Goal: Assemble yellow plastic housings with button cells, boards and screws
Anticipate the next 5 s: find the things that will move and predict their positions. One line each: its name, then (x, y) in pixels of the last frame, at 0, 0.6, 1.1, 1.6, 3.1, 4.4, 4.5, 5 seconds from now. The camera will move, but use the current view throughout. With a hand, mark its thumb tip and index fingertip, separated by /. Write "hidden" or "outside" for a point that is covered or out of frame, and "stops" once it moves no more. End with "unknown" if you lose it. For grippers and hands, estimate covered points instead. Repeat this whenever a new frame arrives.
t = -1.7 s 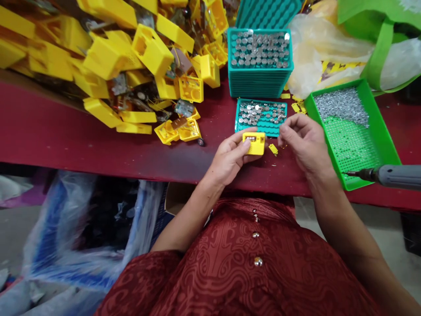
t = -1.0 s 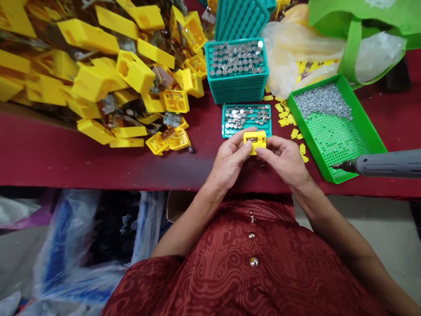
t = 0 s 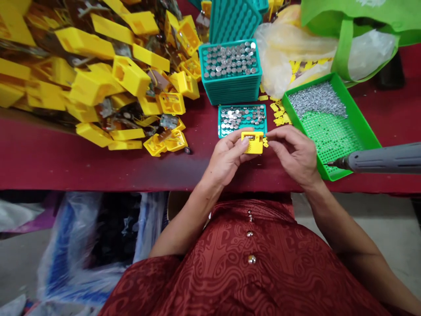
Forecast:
yellow plastic housing with button cells: (253, 142) (255, 145) (257, 145) (261, 143) (262, 146) (268, 147) (275, 143) (267, 141)
left hand: (256, 138)/(254, 133) (260, 141)/(258, 135) (260, 142)/(258, 134) (267, 143)/(263, 132) (258, 146)/(263, 141) (262, 146)/(271, 138) (271, 144)/(273, 135) (271, 149)/(267, 140)
right hand: (264, 144)/(261, 140) (265, 144)/(263, 144) (255, 156)/(263, 145) (252, 156)/(258, 149) (257, 156)/(265, 160) (262, 156)/(265, 155) (268, 150)/(267, 147) (260, 149)/(267, 153)

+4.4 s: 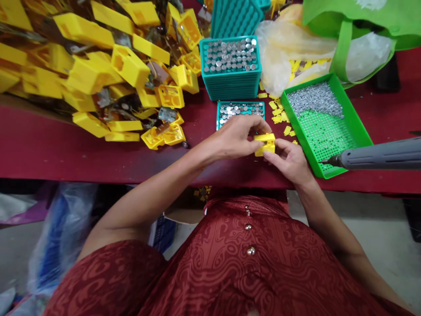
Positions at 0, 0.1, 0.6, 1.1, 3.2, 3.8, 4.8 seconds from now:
yellow plastic housing with button cells: (264, 144) (271, 139) (264, 137) (273, 146) hidden hidden hidden
left hand: (259, 142)/(268, 135) (268, 140)/(270, 132) (267, 145)/(264, 137) (264, 151)/(271, 138) (129, 76)/(107, 32) (141, 89)/(120, 54) (207, 165)/(204, 148)
right hand: (258, 152)/(262, 152) (264, 146)/(264, 144) (256, 145)/(264, 150) (268, 151)/(268, 136) (213, 132)/(212, 135) (180, 90)/(179, 89) (215, 157)/(212, 153)

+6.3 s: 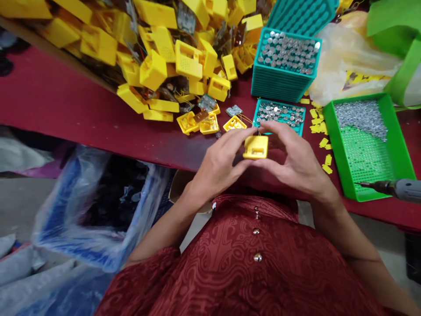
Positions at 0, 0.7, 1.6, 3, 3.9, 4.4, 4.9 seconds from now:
yellow plastic housing: (256, 147) (224, 140) (253, 153) (274, 164) (287, 164) (295, 165) (297, 163)
small grey circuit board with wired buzzer: hidden (243, 146) (272, 160) (279, 158) (295, 154) (297, 153) (301, 152)
left hand: (255, 159)/(259, 131) (232, 153)/(228, 125) (263, 159)/(258, 143) (282, 159)/(272, 151) (283, 159)/(289, 156) (298, 168)/(296, 156) (299, 164)/(297, 154)
right hand: (255, 158)/(254, 128) (261, 141)/(259, 146) (287, 150)/(283, 148) (296, 169)/(292, 171) (310, 171)/(308, 170) (296, 170)/(293, 171) (298, 168)/(293, 172)

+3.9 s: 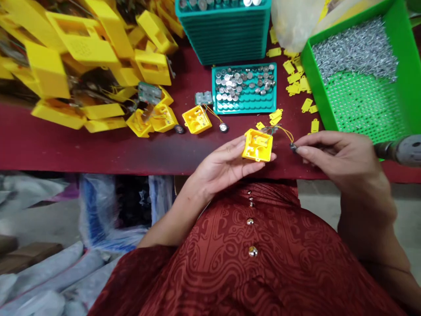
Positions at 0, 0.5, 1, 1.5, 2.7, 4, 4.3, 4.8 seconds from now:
yellow plastic housing: (258, 146) (264, 147) (266, 143) (264, 143) (249, 154) (228, 164) (229, 147) (231, 149)
small grey circuit board with wired buzzer: (270, 130) (270, 128) (274, 126) (273, 126) (281, 130) (258, 134) (243, 143) (235, 163)
left hand: (251, 141)/(263, 134) (267, 149)/(269, 133) (268, 144)/(270, 129) (270, 147)/(269, 130) (269, 142)/(263, 140) (235, 151)/(247, 145) (223, 137)/(238, 130) (241, 154)/(240, 132)
right hand: (290, 147)/(288, 146) (272, 150)/(269, 152) (273, 148)/(270, 153) (272, 149)/(269, 156) (280, 134)/(274, 128) (251, 141)/(248, 130) (246, 150)/(241, 148) (247, 159)/(236, 162)

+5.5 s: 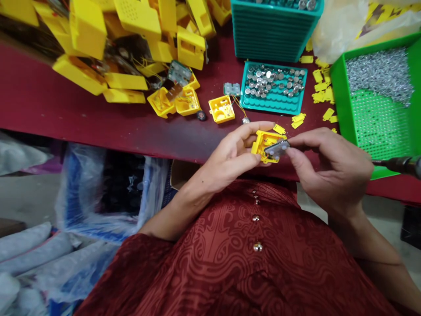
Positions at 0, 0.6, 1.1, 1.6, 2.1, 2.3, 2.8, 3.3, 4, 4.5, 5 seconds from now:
yellow plastic housing: (268, 147) (273, 146) (273, 147) (275, 147) (277, 148) (277, 147) (279, 144) (279, 145) (277, 140) stops
small grey circuit board with wired buzzer: (277, 148) (283, 149) (282, 150) (284, 152) (284, 155) (285, 154) (281, 154) (282, 150) (281, 145) stops
left hand: (274, 158)/(276, 127) (284, 156)/(280, 131) (288, 160)/(282, 131) (288, 160)/(282, 129) (288, 161)/(284, 132) (282, 159)/(283, 129) (289, 159)/(287, 131) (292, 165)/(291, 131) (279, 153)/(280, 123) (286, 155)/(282, 126) (284, 155)/(281, 126)
right hand: (288, 146)/(285, 150) (295, 147)/(291, 155) (296, 149)/(288, 157) (298, 153)/(288, 158) (298, 154)/(291, 164) (298, 153)/(293, 162) (295, 153)/(288, 158) (290, 144)/(282, 146) (292, 140)/(287, 147) stops

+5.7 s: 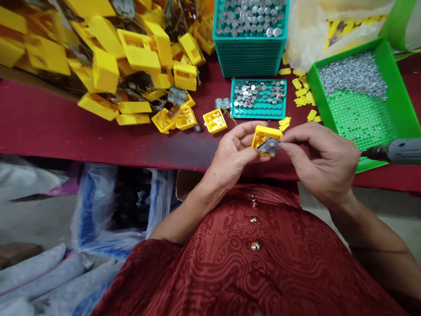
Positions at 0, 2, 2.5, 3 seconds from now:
yellow plastic housing: (266, 140) (274, 137) (293, 134) (299, 137)
small grey circuit board with wired buzzer: (269, 147) (274, 137) (293, 135) (299, 138)
left hand: (268, 152)/(266, 127) (277, 136)/(275, 125) (296, 136)/(293, 124) (304, 139)/(300, 130)

